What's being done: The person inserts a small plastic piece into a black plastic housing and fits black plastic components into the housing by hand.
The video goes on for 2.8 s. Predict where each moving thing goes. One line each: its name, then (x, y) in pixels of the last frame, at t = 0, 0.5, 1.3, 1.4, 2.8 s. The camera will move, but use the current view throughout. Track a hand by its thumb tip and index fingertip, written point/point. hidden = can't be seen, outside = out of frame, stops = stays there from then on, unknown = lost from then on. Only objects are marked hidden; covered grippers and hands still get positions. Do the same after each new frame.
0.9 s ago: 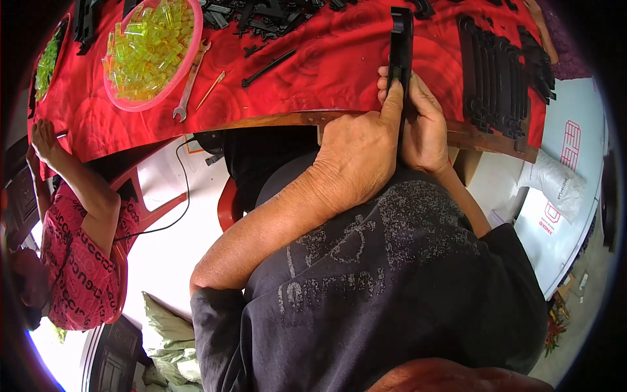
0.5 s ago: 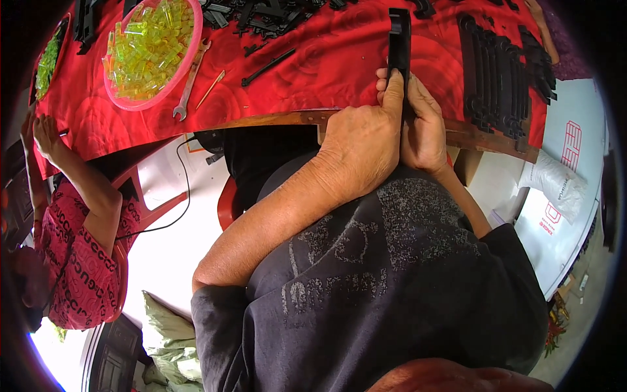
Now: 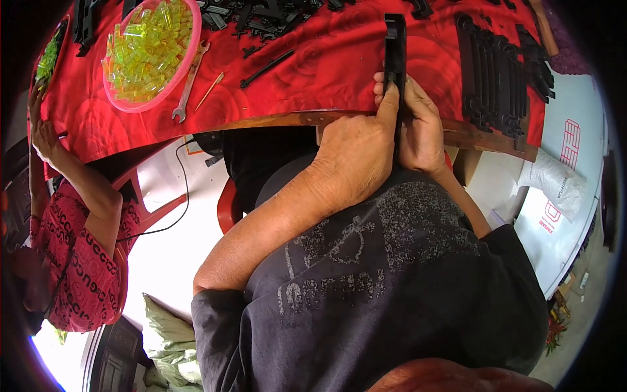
left hand: (382, 135)/(383, 89) (408, 134)/(391, 89) (409, 145)/(390, 99) (409, 146)/(390, 100) (407, 127)/(388, 79)

